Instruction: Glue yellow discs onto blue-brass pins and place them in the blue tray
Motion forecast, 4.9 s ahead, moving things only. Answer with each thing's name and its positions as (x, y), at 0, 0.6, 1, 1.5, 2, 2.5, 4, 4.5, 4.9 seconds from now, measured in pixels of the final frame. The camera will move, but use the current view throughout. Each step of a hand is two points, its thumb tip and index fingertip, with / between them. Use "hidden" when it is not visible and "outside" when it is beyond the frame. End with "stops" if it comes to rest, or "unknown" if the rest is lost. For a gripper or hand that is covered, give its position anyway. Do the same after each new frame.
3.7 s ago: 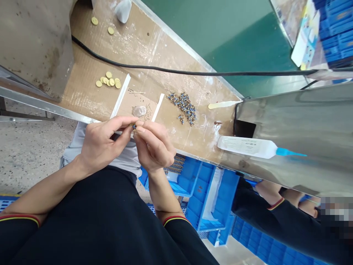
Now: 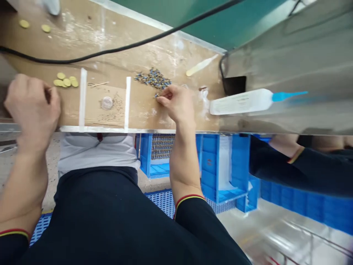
yellow disc: hidden hidden hidden (57, 107) (57, 106) (56, 106) (76, 122) (76, 123) (75, 125)
blue-brass pin: (157, 96) (149, 103) (111, 102) (105, 104) (105, 103) (105, 102) (88, 121) (86, 122) (83, 123)
right hand: (157, 99)/(159, 99) (150, 101)/(150, 100) (116, 103)/(112, 101) (112, 102)/(104, 104) (112, 101)/(104, 102) (112, 100)/(105, 101) (99, 125)/(85, 117) (96, 124)/(83, 120) (95, 125)/(80, 121)

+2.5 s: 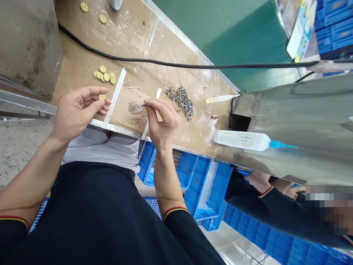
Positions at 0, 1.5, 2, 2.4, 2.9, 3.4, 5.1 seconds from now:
yellow disc: (102, 96) (123, 120) (123, 121) (123, 122) (124, 123) (126, 123) (165, 149)
blue-brass pin: (143, 105) (128, 121) (127, 121) (126, 122) (126, 124) (127, 125) (164, 151)
left hand: (112, 101)/(110, 92) (128, 123)/(128, 115) (127, 124)/(128, 116) (126, 124)/(129, 118) (123, 124)/(128, 115) (125, 127)/(132, 116) (155, 150)/(163, 133)
right hand: (151, 106)/(143, 104) (135, 127)/(129, 117) (134, 126)/(128, 120) (134, 127)/(128, 121) (132, 131)/(128, 125) (133, 130)/(131, 127) (166, 152)/(168, 147)

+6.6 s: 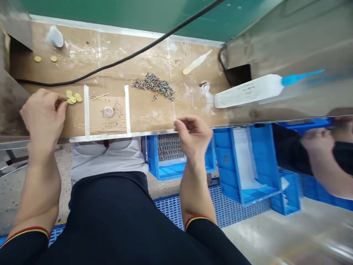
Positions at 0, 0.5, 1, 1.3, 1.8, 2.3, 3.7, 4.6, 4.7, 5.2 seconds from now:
yellow disc: hidden hidden hidden hidden (88, 123) (87, 123) (85, 122) (92, 131) (93, 132) (95, 134)
blue-brass pin: hidden hidden hidden (138, 87) (113, 111) (109, 113) (110, 110) (96, 127) (95, 130) (94, 133)
left hand: (66, 102)/(66, 96) (67, 98)/(66, 91) (64, 100)/(64, 96) (63, 104)/(64, 102) (90, 124)/(88, 120) (90, 126)/(89, 119) (88, 126)/(88, 116) (97, 133)/(97, 124) (98, 134)/(96, 125) (103, 135)/(96, 131)
right hand: (176, 120)/(178, 121) (151, 87)/(146, 88) (141, 90)/(138, 91) (142, 93)/(136, 92) (117, 110)/(114, 110) (114, 111)/(107, 114) (115, 109)/(108, 111) (105, 127)/(94, 126) (105, 129)/(93, 127) (103, 134)/(91, 132)

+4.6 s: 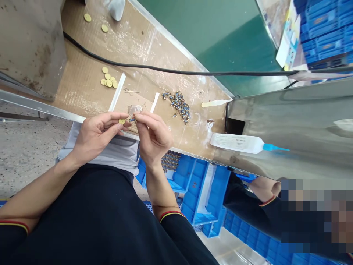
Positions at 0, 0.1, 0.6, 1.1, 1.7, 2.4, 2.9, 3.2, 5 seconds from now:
yellow disc: (122, 121) (123, 122) (123, 124) (123, 125) (123, 126) (125, 127) (132, 134) (133, 135) (171, 168)
blue-brass pin: (131, 119) (130, 122) (127, 124) (127, 125) (125, 127) (126, 129) (132, 139) (134, 141) (170, 170)
left hand: (129, 125)/(129, 115) (129, 126)/(128, 116) (135, 130)/(123, 122) (136, 128)/(123, 123) (130, 128)/(125, 125) (126, 129)/(129, 126) (127, 134)/(133, 126) (127, 136)/(146, 122) unknown
right hand: (139, 123)/(133, 118) (138, 124)/(132, 119) (133, 128)/(130, 123) (134, 129)/(129, 124) (132, 133)/(127, 127) (130, 137)/(128, 132) (141, 136)/(142, 131) (136, 135)/(136, 136) (171, 165)/(174, 166)

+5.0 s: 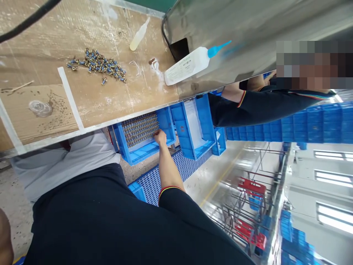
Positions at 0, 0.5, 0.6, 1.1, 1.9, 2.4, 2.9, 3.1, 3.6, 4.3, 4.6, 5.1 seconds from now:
yellow disc: hidden hidden hidden outside outside outside outside outside outside (16, 140) (17, 141) (15, 143)
blue-brass pin: hidden hidden hidden hidden (40, 113) (38, 115) (35, 114) (36, 114) (33, 112) (11, 141) (5, 145) outside
right hand: (152, 132)/(155, 131) (162, 122)/(163, 124) (160, 115)/(161, 117) (104, 83)/(105, 85) (43, 110)/(43, 110) (43, 111)/(37, 115) (42, 111)/(34, 115) (41, 110)/(34, 114) (40, 109)/(32, 112) (28, 140)/(7, 138) (24, 141)/outside (23, 144)/outside

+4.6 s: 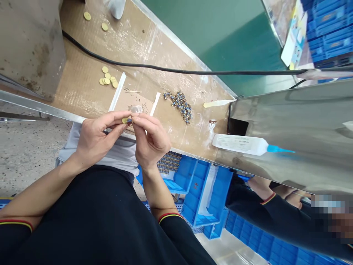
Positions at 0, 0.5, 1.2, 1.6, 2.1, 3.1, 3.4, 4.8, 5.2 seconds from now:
yellow disc: (126, 120) (126, 121) (126, 123) (130, 127) (132, 128) (135, 128) (149, 138) hidden hidden
blue-brass pin: (130, 121) (128, 121) (128, 124) (130, 130) (128, 128) (135, 133) (148, 141) hidden hidden
left hand: (127, 124)/(132, 115) (127, 126)/(133, 115) (126, 127)/(135, 118) (127, 130)/(138, 123) (126, 129)/(137, 123) (130, 131)/(140, 114) (140, 133)/(146, 120) unknown
right hand: (137, 125)/(131, 120) (135, 126)/(130, 120) (132, 130)/(131, 126) (133, 137)/(133, 134) (131, 138)/(132, 136) (139, 134)/(139, 126) (150, 142)/(155, 139) (181, 165)/(182, 167) (201, 141)/(199, 141)

